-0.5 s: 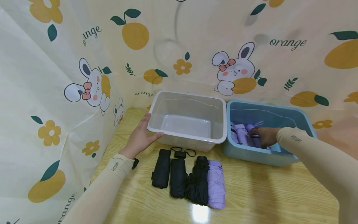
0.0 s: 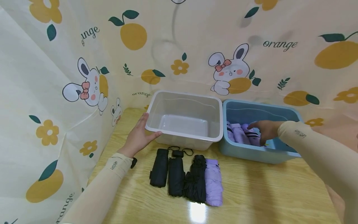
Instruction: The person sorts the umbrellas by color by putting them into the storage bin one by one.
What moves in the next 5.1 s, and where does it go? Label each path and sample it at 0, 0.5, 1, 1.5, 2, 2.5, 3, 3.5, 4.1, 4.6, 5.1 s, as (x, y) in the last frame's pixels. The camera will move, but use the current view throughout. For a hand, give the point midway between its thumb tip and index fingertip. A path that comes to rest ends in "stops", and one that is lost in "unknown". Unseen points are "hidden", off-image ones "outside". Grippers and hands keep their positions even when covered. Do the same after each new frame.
right hand: (255, 137) (259, 137) (254, 173) (242, 197) (231, 198) (219, 190) (214, 190) (212, 189) (212, 189) (214, 189) (215, 189)

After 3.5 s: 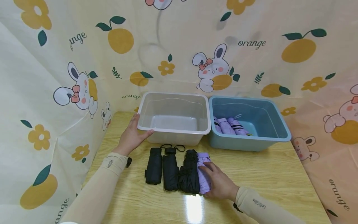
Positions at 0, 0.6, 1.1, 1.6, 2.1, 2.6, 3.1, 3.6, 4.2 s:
purple folded umbrella: (204, 174) (204, 174) (204, 173) (205, 172) (212, 173) (224, 173) (249, 161) (267, 145) (273, 127)
right hand: (204, 180) (204, 180) (205, 180) (207, 179) (214, 180) (227, 182) (251, 172) (270, 155) (275, 137)

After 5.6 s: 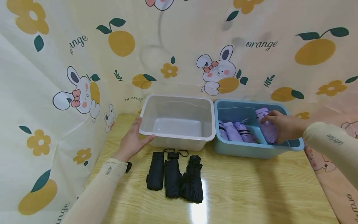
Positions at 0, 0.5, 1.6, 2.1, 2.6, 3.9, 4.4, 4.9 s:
purple folded umbrella: (267, 126) (265, 127) (256, 131) (255, 131) hidden (260, 134) stops
right hand: (271, 134) (270, 133) (260, 135) (257, 134) unknown

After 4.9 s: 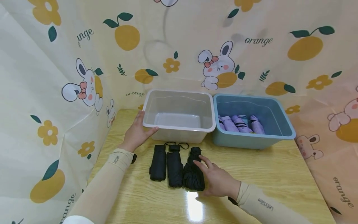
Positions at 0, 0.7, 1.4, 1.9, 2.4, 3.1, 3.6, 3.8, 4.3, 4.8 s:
ruffled black folded umbrella: (194, 169) (192, 169) (192, 169) (193, 169) (195, 169) (214, 171) (230, 167) (232, 164) (223, 134) (201, 105)
right hand: (200, 177) (193, 176) (193, 177) (194, 177) (197, 178) (216, 180) (231, 178) (233, 176) (226, 144) (205, 113)

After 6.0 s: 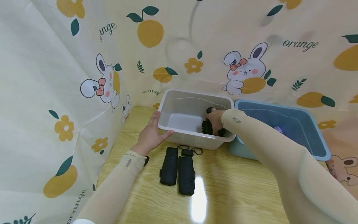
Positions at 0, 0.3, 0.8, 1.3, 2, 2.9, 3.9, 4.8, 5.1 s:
right hand: (213, 127) (213, 129) (213, 129) (215, 133) (230, 118) (244, 171) (215, 189) (200, 184) (196, 182)

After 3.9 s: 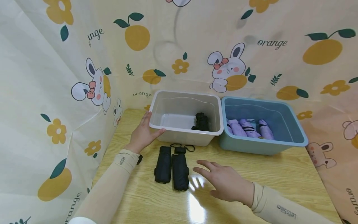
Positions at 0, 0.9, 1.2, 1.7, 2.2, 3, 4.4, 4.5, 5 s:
compact black folded umbrella: (180, 169) (180, 169) (180, 169) (180, 169) (180, 169) (178, 169) (199, 177) (203, 177) (216, 155)
right hand: (205, 181) (192, 177) (188, 176) (185, 177) (182, 178) (178, 177) (201, 191) (205, 191) (217, 172)

